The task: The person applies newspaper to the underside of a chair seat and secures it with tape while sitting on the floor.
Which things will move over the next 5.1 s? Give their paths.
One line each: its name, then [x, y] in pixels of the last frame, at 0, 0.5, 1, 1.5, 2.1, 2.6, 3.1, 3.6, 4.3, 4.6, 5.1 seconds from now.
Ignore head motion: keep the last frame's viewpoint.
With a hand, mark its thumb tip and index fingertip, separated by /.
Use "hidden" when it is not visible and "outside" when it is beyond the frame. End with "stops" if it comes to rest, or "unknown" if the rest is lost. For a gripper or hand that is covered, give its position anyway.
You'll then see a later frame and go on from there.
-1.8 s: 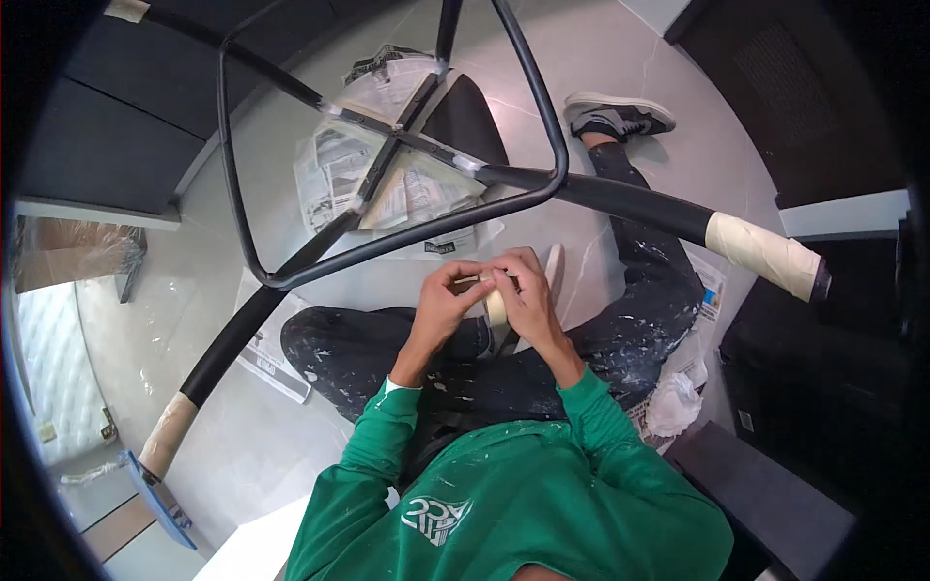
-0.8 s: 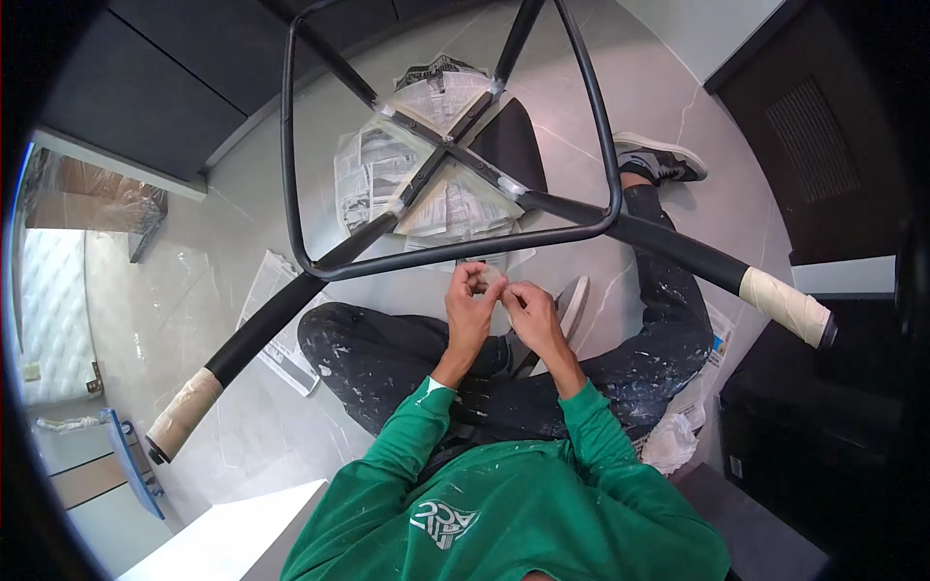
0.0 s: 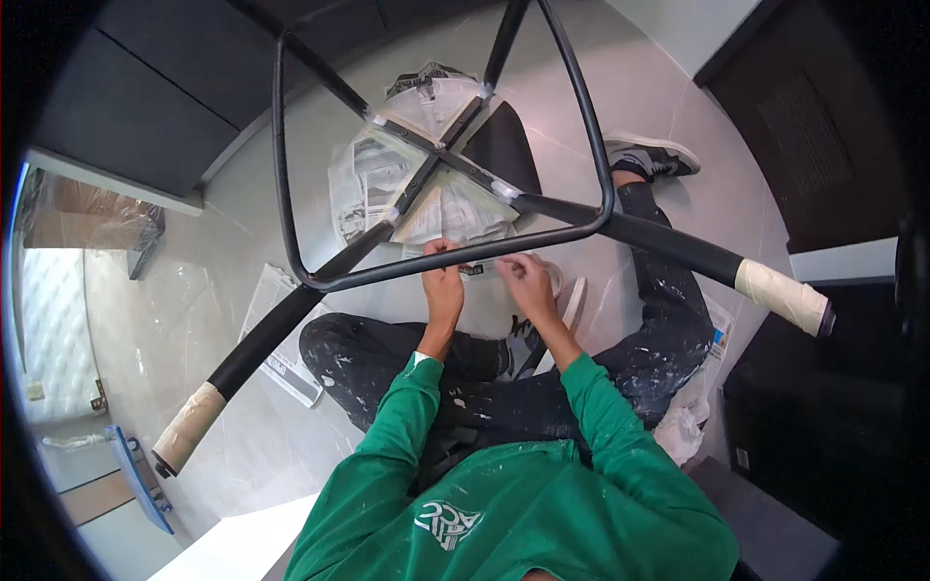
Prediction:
short strip of masking tape: [453, 250] [460, 212] [450, 195] [450, 190] [451, 189] [455, 182] [454, 182] hidden hidden hidden hidden
left hand: [453, 247]/[453, 244] [450, 205]/[436, 190] [438, 212]/[449, 197] [445, 205]/[447, 178] [451, 202]/[445, 176] [454, 202]/[450, 179] [455, 199]/[449, 180] [463, 205]/[452, 176] [469, 223]/[459, 186] [386, 256]/[352, 251] [317, 195]/[314, 190]
right hand: [498, 268]/[506, 255] [471, 212]/[476, 214] [465, 191]/[467, 192] [450, 194]/[459, 185] [449, 199]/[457, 184] [455, 198]/[461, 183] [456, 198]/[462, 183] [496, 285]/[492, 267] [569, 303]/[578, 274] [589, 239]/[605, 182] [470, 337]/[476, 300]

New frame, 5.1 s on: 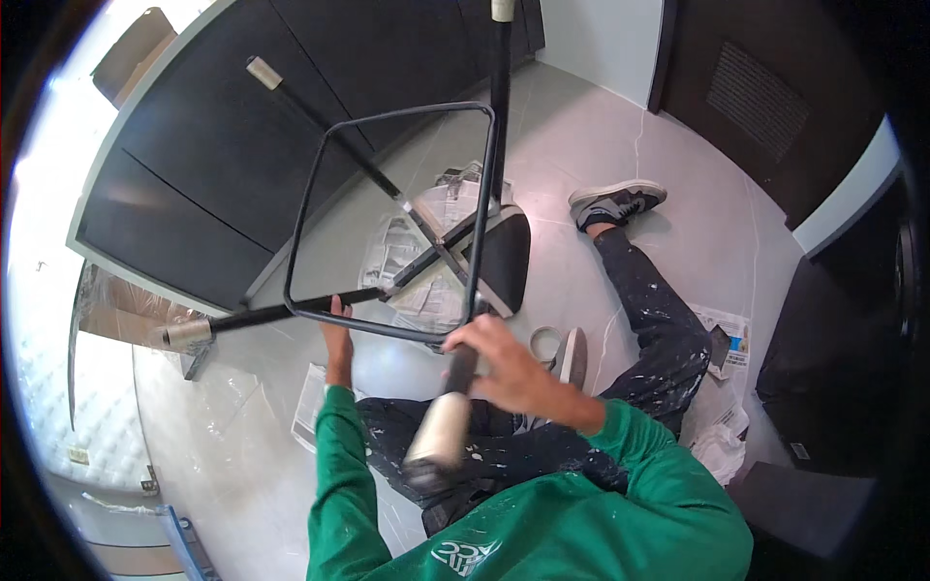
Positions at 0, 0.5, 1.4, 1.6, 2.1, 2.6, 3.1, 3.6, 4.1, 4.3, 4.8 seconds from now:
newspaper sheet with Opinion heading: [312, 407] [312, 407] [312, 407] [349, 415] [322, 432] [418, 396] [441, 369] [488, 397] [519, 383] [526, 379] [488, 358]
left hand: [351, 295]/[349, 292] [405, 355]/[343, 343] [336, 402]/[312, 417] [364, 440]/[328, 462] [313, 458]/[316, 455] [449, 421]/[444, 410] [456, 418]/[460, 410] [467, 437]/[484, 436] [432, 373]/[439, 373] [468, 360]/[462, 359] [440, 337]/[427, 317]
right hand: [460, 373]/[457, 341] [564, 146]/[564, 134] [519, 213]/[523, 196] [550, 299]/[551, 286] [528, 354]/[528, 342] [477, 376]/[490, 356] [549, 352]/[512, 366] [531, 358]/[531, 353] [561, 326]/[559, 320] [553, 325]/[552, 319] [521, 303]/[519, 297]

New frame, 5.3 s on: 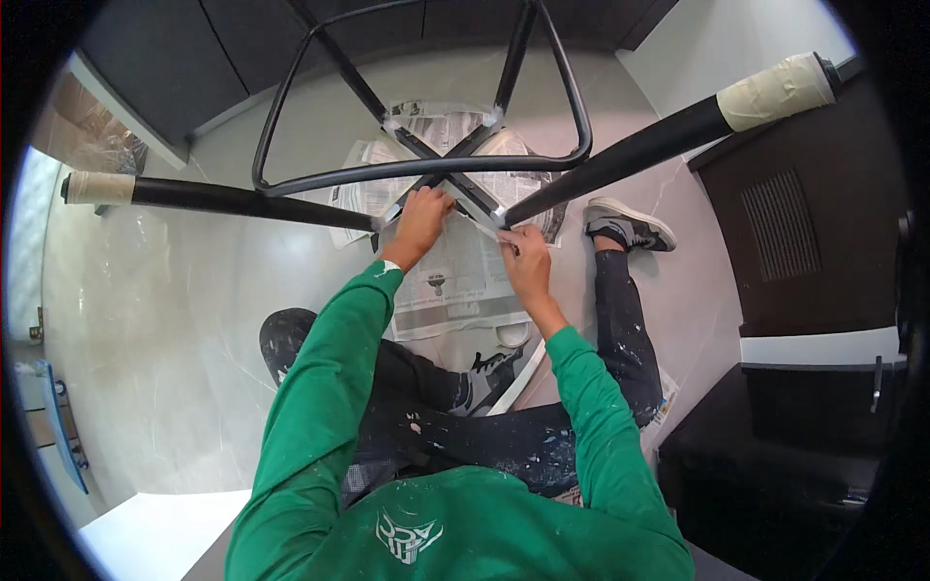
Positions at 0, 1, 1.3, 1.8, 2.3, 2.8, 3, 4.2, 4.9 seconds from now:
roll of masking tape: [511, 331] [511, 331] [511, 331] [511, 331] [511, 331] [511, 331] [511, 331] [514, 316] [508, 248]
left hand: [453, 211]/[455, 203] [458, 217]/[462, 206] [459, 207]/[457, 199] [465, 207]/[455, 197] [448, 220]/[459, 198] [453, 222]/[454, 200] [468, 227]/[455, 199] [484, 239]/[451, 195] [478, 234]/[476, 218]
right hand: [508, 243]/[509, 237] [492, 255]/[488, 246] [492, 258]/[486, 246] [483, 254]/[479, 244] [484, 256]/[481, 246] [480, 265]/[474, 251] [481, 270]/[474, 251] [508, 328]/[513, 325] [508, 266]/[505, 243]

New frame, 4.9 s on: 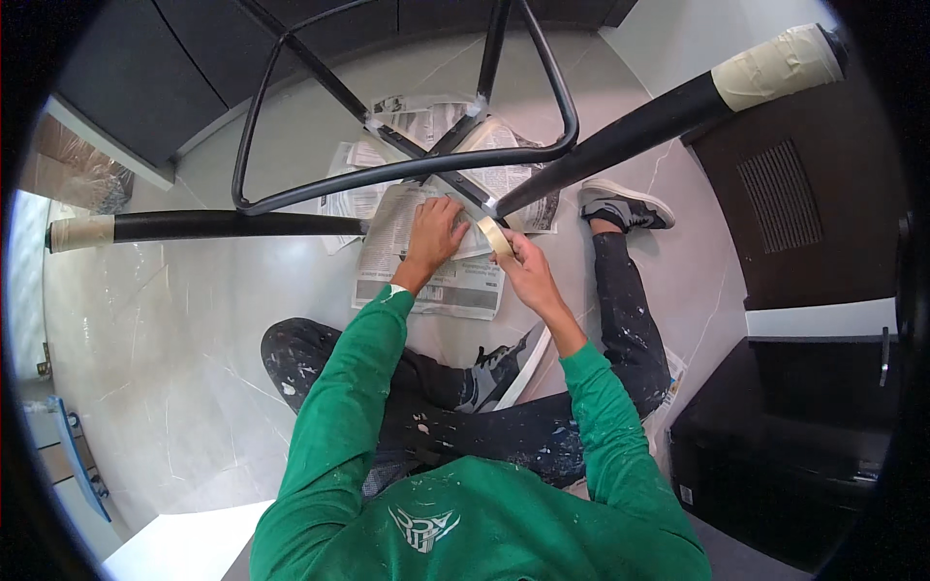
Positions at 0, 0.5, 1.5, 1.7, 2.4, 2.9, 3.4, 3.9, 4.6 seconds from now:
roll of masking tape: [496, 240] [494, 234] [497, 263] [505, 260] [482, 229] [478, 221] [483, 229] [469, 226] [472, 223]
left hand: [465, 225]/[461, 209] [454, 219]/[448, 208] [457, 211]/[435, 198] [451, 206]/[433, 194] [448, 218]/[440, 197] [456, 227]/[443, 192] [448, 225]/[447, 205] [445, 220]/[444, 201] [455, 205]/[451, 208]
right hand: [497, 257]/[493, 233] [489, 252]/[488, 229] [489, 292]/[490, 277] [494, 287]/[498, 273] [478, 239]/[481, 226] [475, 229]/[480, 228] [482, 242]/[486, 243] [471, 237]/[475, 229] [470, 236]/[478, 231]

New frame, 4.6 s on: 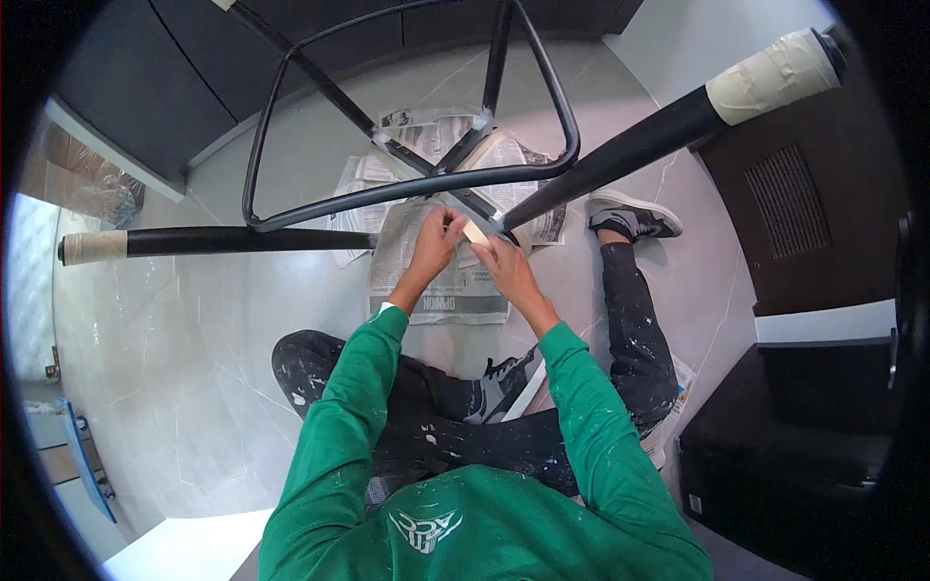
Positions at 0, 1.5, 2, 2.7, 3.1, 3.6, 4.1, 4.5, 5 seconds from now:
roll of masking tape: [475, 235] hidden hidden hidden [506, 245] [511, 243] [516, 242] hidden hidden
left hand: [459, 218]/[455, 220] [439, 198]/[435, 196] [439, 201]/[437, 195] [447, 209]/[443, 194] [448, 230]/[444, 201] [459, 244]/[465, 214] [458, 243]/[459, 211] [461, 246]/[456, 210] [472, 246]/[453, 205]
right hand: [474, 248]/[482, 242] [479, 238]/[475, 229] [469, 234]/[473, 234] [466, 237]/[465, 240] [458, 236]/[462, 240] [470, 237]/[472, 227] [509, 266]/[503, 249] [491, 239]/[496, 241] [488, 234]/[495, 240]

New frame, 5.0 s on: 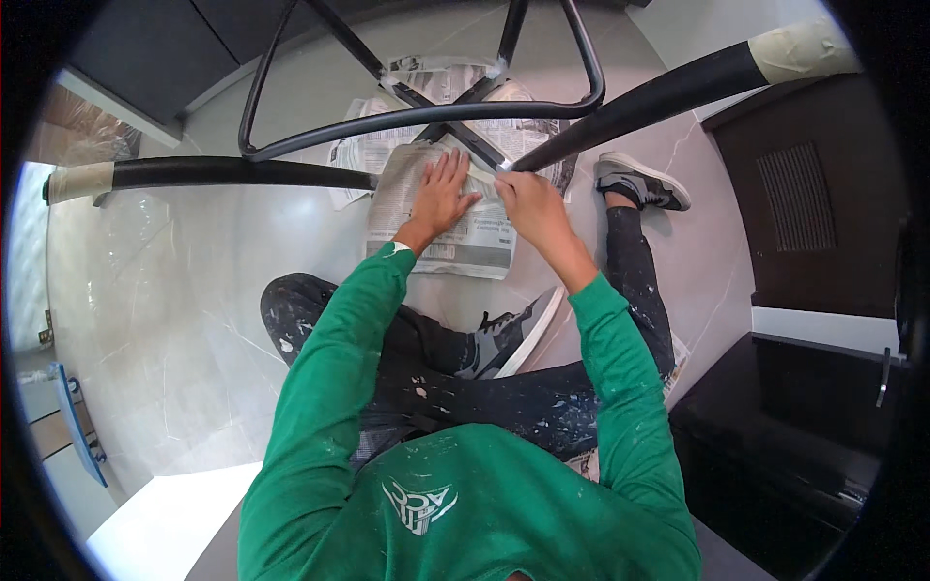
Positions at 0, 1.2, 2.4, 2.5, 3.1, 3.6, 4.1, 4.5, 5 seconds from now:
left hand: [481, 196]/[465, 153] [469, 169]/[448, 144] [446, 149]/[444, 143] [447, 149]/[444, 143] [447, 150]/[444, 142] [448, 157]/[450, 148] [465, 183]/[455, 149] [497, 198]/[456, 150] [508, 209]/[452, 150]
right hand: [500, 183]/[506, 190] [512, 215]/[509, 204] [519, 222]/[517, 220] stops

